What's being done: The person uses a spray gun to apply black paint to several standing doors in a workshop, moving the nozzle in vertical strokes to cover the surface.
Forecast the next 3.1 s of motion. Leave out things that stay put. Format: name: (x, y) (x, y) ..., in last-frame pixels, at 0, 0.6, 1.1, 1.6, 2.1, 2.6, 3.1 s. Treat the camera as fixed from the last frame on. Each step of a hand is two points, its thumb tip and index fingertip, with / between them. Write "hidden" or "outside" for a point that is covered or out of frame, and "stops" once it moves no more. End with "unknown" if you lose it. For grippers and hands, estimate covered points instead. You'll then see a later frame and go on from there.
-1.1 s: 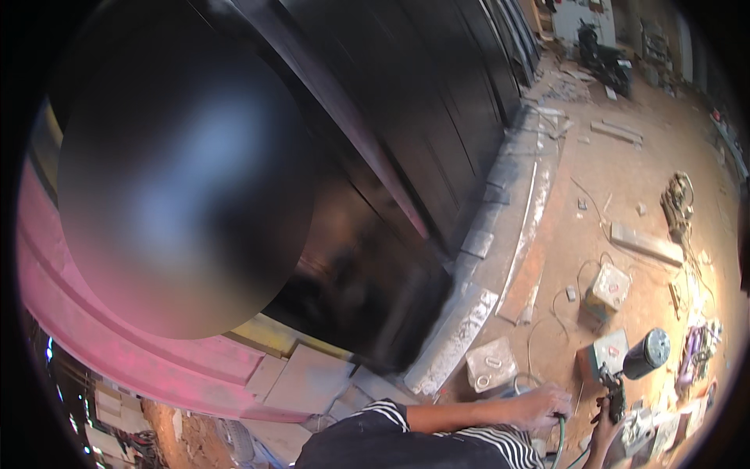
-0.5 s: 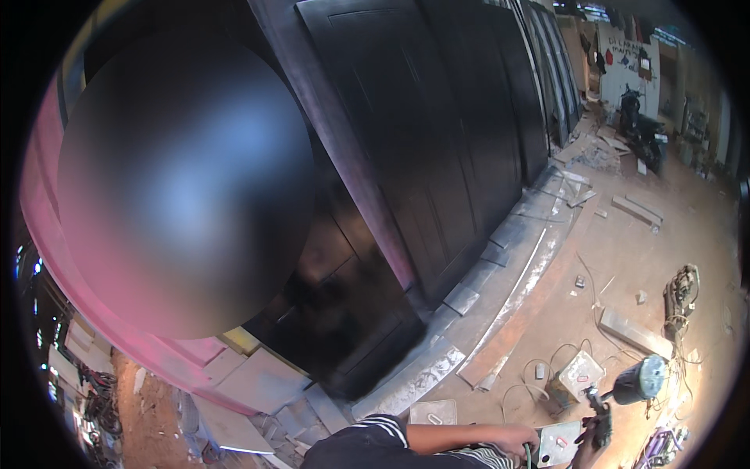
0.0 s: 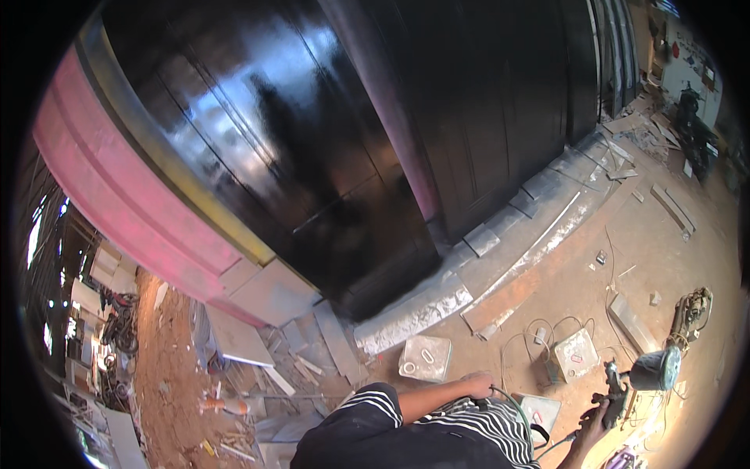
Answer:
paint spray gun with cup: (630, 381) (660, 423) (660, 451) hidden hidden hidden hidden
green air hose: (517, 407) (550, 437) (643, 394) (671, 406) (671, 394) (648, 370) (657, 381)
left hand: (497, 394)/(490, 390) (536, 409)/(528, 416) (649, 376)/(657, 365) (684, 378)/(696, 366) (705, 345)/(712, 335) (672, 346)/(673, 339) (675, 364)/(676, 358)
right hand: (608, 400)/(602, 398) (642, 441)/(639, 437) (644, 463)/(644, 457) unknown

